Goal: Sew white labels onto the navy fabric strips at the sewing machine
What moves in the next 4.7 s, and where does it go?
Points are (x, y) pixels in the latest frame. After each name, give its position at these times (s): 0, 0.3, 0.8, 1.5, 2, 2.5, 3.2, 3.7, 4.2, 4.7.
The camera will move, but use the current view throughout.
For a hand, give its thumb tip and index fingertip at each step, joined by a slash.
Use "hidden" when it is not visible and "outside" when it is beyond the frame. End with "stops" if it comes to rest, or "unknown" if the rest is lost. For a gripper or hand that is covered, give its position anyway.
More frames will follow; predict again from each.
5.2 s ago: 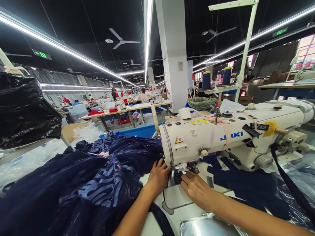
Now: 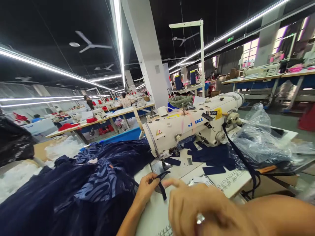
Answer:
navy patterned garment with straps: (104, 184) (108, 182) (110, 179) (107, 179) (103, 186) (101, 184) (103, 187) (105, 183) stops
white printed label: hidden hidden hidden hidden (193, 187) (169, 191) (162, 179) (162, 178) hidden hidden
left hand: (159, 181)/(160, 182) (163, 178)/(161, 180) (169, 171)/(167, 173) (167, 174)/(163, 179) (164, 176)/(163, 181) stops
right hand: (190, 207)/(196, 234) (203, 162)/(201, 168) (203, 179)/(209, 184) (204, 198)/(203, 198) (188, 181)/(187, 185) (171, 180)/(171, 183) (164, 172)/(165, 173) (163, 171)/(165, 174) (184, 151)/(185, 150) (192, 143)/(189, 143)

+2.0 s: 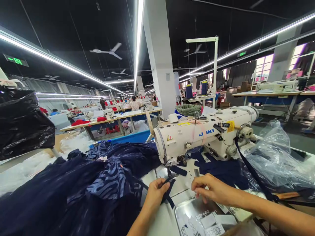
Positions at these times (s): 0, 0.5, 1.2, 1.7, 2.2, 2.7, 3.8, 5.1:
white printed label: (201, 199) (176, 199) (169, 185) (170, 184) hidden hidden hidden hidden
short navy fabric strip: (178, 170) (178, 170) (178, 170) (178, 170) (178, 170) (178, 170) (172, 174) (173, 178)
right hand: (196, 191)/(194, 196) (179, 188)/(179, 191) (172, 178)/(172, 180) (171, 177)/(172, 180) (192, 160)/(192, 159) (200, 152)/(198, 153) (175, 182)/(172, 179) (177, 182)/(173, 186)

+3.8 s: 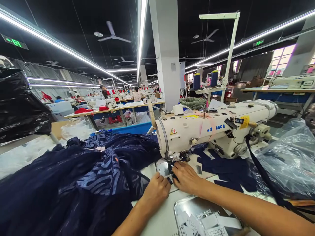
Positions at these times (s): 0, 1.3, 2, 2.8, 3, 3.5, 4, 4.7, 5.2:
short navy fabric strip: (171, 168) (172, 173) (172, 175) (172, 169) (172, 169) (171, 167) (172, 167) (168, 170) (169, 168)
left hand: (168, 183)/(166, 189) (170, 181)/(169, 186) (164, 190)/(174, 190) (170, 182)/(178, 177) (169, 182)/(178, 177) (170, 179)/(177, 175) (171, 175)/(176, 174) (150, 178)/(160, 169) (162, 172)/(169, 166)
right hand: (175, 177)/(172, 173) (176, 178)/(172, 181) (180, 183)/(175, 184) (180, 170)/(173, 171) (181, 170)/(173, 170) (182, 168)/(173, 169) (179, 166)/(172, 167) (180, 178)/(174, 173) (178, 174)/(171, 173)

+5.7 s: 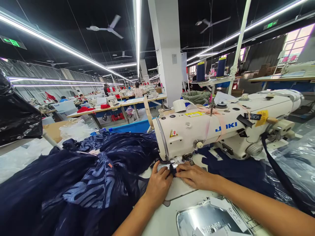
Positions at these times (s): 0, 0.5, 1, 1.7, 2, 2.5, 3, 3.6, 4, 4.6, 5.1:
navy patterned garment with straps: (99, 182) (97, 184) (96, 183) (98, 183) (98, 182) (98, 182) (98, 182) (100, 181) (103, 178) (101, 180) (93, 190)
left hand: (171, 177)/(173, 179) (157, 185)/(163, 178) (166, 185)/(176, 179) (162, 185)/(175, 176) (161, 182)/(173, 172) (162, 175)/(164, 167) (163, 172)/(170, 164) (165, 171)/(169, 166) (166, 168)/(168, 168) (163, 169)/(168, 170) (136, 180)/(137, 167)
right hand: (181, 177)/(175, 179) (182, 177)/(177, 180) (182, 179)/(176, 179) (180, 180)/(174, 176) (180, 181)/(173, 171) (180, 175)/(179, 170) (190, 175)/(185, 178) (187, 178)/(183, 181) (183, 178)/(180, 180) (190, 171)/(188, 173) (187, 176)/(186, 179)

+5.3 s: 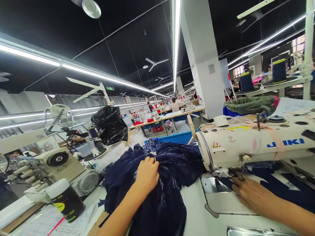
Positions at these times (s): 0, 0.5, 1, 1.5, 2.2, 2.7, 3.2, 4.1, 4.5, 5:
navy patterned garment with straps: hidden hidden (151, 199) (161, 200) (161, 193) (158, 192) (161, 193) (177, 182) (176, 180) (175, 180)
left hand: (154, 171)/(157, 168) (143, 193)/(150, 194) (126, 202)/(137, 191) (145, 185)/(152, 179) (181, 210)/(182, 213) (190, 194)/(190, 201) (207, 203)/(204, 216) (227, 195)/(225, 204) (223, 186)/(224, 190) (226, 188)/(215, 194)
right hand: (238, 191)/(235, 194) (194, 202)/(187, 202) (176, 197)/(171, 189) outside (216, 222)/(207, 216) (211, 204)/(203, 198) (194, 184)/(192, 188) (262, 207)/(265, 216) outside outside

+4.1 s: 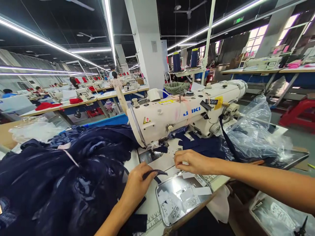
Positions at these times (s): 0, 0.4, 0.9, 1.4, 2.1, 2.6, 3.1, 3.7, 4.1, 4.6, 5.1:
navy patterned garment with straps: (98, 187) (102, 181) (100, 182) (90, 184) (91, 183) (86, 185) (88, 185) (92, 171) (94, 174) (96, 179) (95, 181)
white printed label: hidden hidden hidden (188, 186) (163, 175) (147, 163) (148, 166) (149, 163) hidden hidden hidden
short navy fabric strip: hidden hidden hidden hidden hidden hidden hidden hidden hidden (178, 134) (165, 156)
left hand: (155, 171)/(154, 178) (154, 161)/(156, 164) (156, 162)/(147, 172) (153, 165)/(152, 169) (152, 164)/(149, 168) (147, 160)/(147, 170) (151, 162)/(147, 170) (151, 162)/(150, 164) unknown
right hand: (177, 167)/(178, 172) (198, 189)/(197, 191) (200, 193)/(197, 190) (197, 189)/(194, 193) (166, 170)/(166, 172) unknown

